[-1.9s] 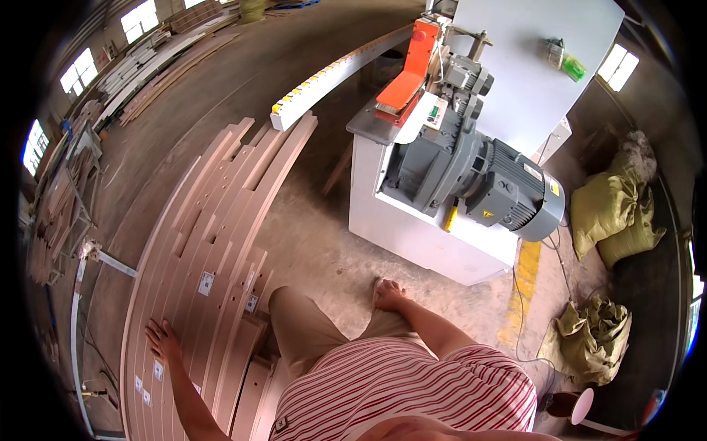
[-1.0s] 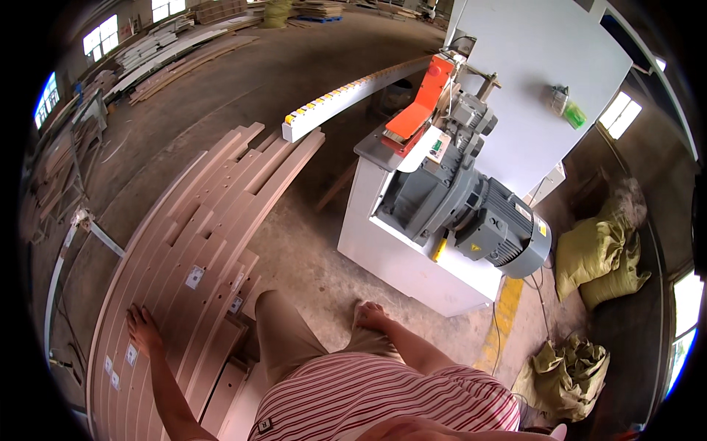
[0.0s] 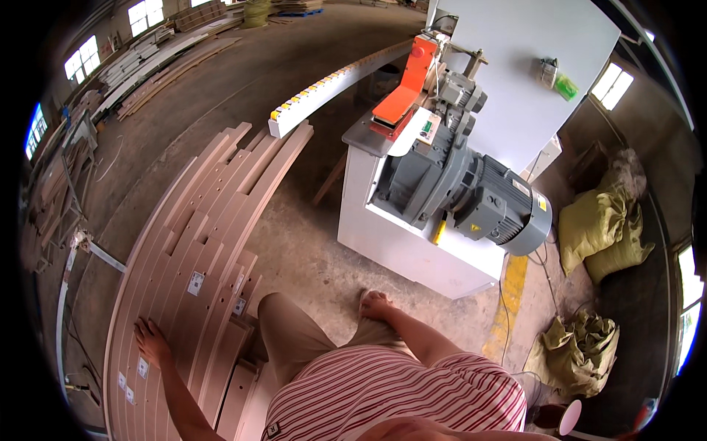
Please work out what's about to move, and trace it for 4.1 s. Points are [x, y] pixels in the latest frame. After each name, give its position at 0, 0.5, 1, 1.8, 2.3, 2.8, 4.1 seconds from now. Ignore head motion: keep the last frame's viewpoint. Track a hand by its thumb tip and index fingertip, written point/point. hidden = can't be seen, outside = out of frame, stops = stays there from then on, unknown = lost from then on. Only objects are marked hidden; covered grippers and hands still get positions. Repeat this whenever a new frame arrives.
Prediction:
pinkish-brown wooden strip with label: hidden [411, 113] [411, 113] [395, 144] [379, 174] [323, 222] [123, 354]
right hand: [362, 314]/[360, 303] [360, 311]/[359, 304] [384, 175]/[378, 183] [346, 193]/[348, 201] [315, 252]/[316, 255] [329, 231]/[319, 230] [375, 287]/[375, 288]

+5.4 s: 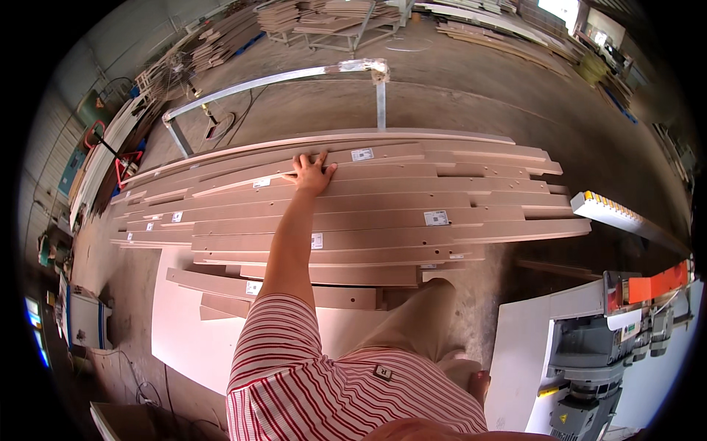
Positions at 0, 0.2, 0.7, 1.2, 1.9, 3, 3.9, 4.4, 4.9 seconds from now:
pinkish-brown wooden strip with label: [308, 163] [320, 171] [335, 156] stops
pinkish-brown wooden strip with label: hidden hidden hidden [628, 303] [609, 298] [570, 300] [331, 187] [337, 166] [333, 165]
left hand: [336, 167]/[325, 153] [350, 177]/[340, 162] [355, 161]/[346, 147] [347, 191]/[338, 171] [348, 201]/[342, 182] [470, 310]/[490, 275] [356, 197]/[345, 169] [357, 171]/[349, 150] [349, 181]/[338, 160]
right hand: [475, 374]/[478, 373] [476, 375]/[478, 375] [474, 381]/[475, 380] [474, 368]/[473, 368] [585, 309]/[577, 315] [527, 318]/[520, 311] [489, 325]/[482, 323] [480, 362]/[476, 361] [459, 374]/[469, 370]

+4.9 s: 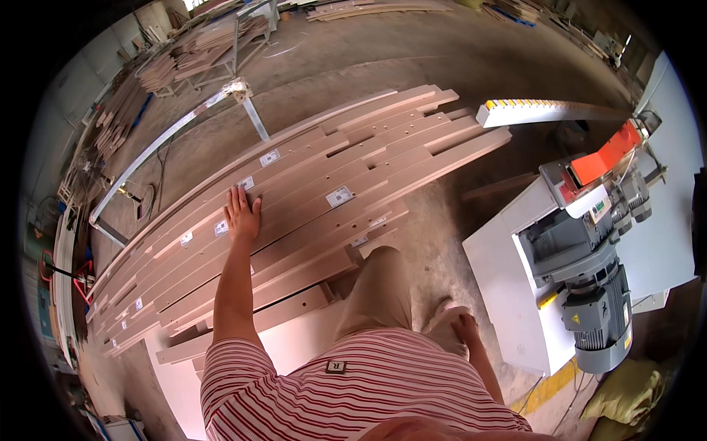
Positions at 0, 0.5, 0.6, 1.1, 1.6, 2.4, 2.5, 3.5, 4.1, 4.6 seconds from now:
right hand: [451, 323]/[460, 315] [442, 324]/[450, 311] [443, 323]/[450, 311] [442, 319]/[446, 311] [440, 321]/[445, 310] [440, 321]/[447, 310] [440, 321]/[447, 310] [439, 320]/[438, 314] [437, 320]/[443, 310] [499, 259]/[496, 262]

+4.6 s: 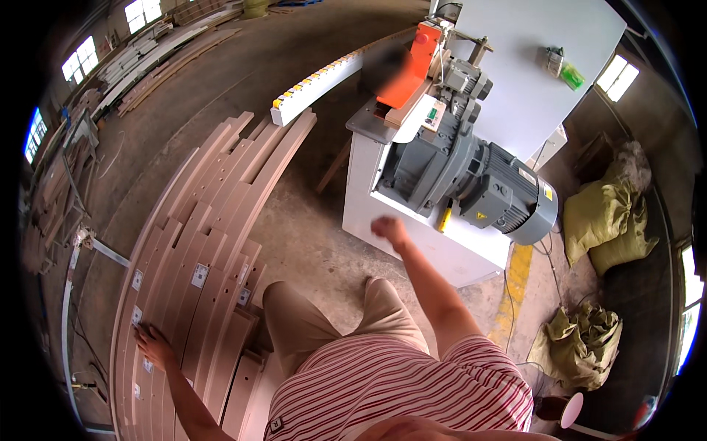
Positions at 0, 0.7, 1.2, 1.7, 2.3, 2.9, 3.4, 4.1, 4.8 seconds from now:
pinkish-brown wooden strip with label: [409, 104] [393, 123] [377, 151] [369, 159] [305, 228] [147, 368] [143, 357] stops
left hand: [150, 329]/[136, 325] [150, 327]/[137, 323] [203, 274]/[195, 263] [323, 239]/[302, 202] [236, 369]/[213, 334] [166, 360]/[148, 356] [154, 342]/[138, 337] [152, 347]/[139, 342] [151, 349]/[138, 343]
right hand: [374, 224]/[373, 228] [373, 158]/[369, 162] [340, 208]/[342, 213] [301, 274]/[296, 272] [355, 167]/[346, 170] [293, 286]/[292, 290] [293, 282]/[288, 283] [458, 403]/[386, 440] [479, 407]/outside

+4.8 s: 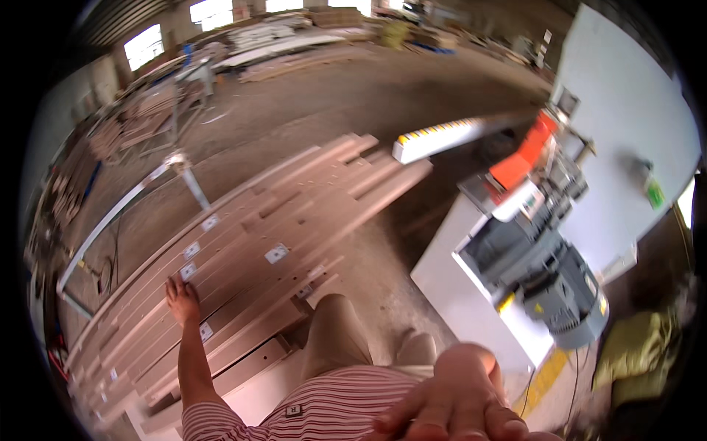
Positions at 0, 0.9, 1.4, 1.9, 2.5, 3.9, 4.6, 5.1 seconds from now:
right hand: [509, 425]/[470, 437] [555, 417]/outside [549, 433]/[421, 427] [510, 285]/[447, 272] [407, 336]/[409, 336] [403, 341]/[405, 339] stops

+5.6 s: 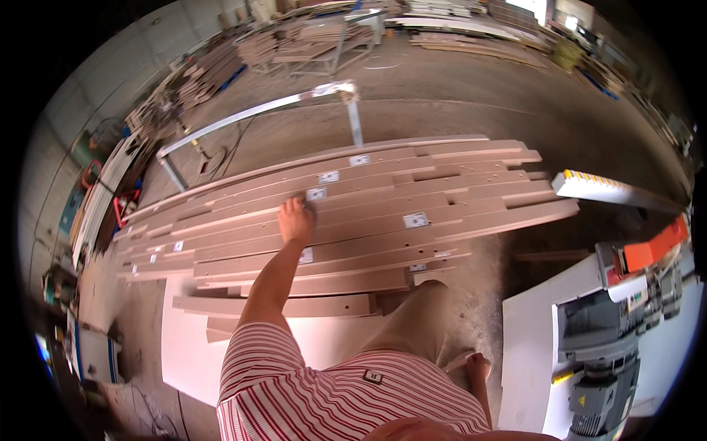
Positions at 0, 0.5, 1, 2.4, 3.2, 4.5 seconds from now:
left hand: [305, 210]/[301, 200] [306, 210]/[301, 200] [306, 210]/[302, 200] [306, 207]/[302, 196] [297, 207]/[289, 193] [295, 205]/[287, 193]

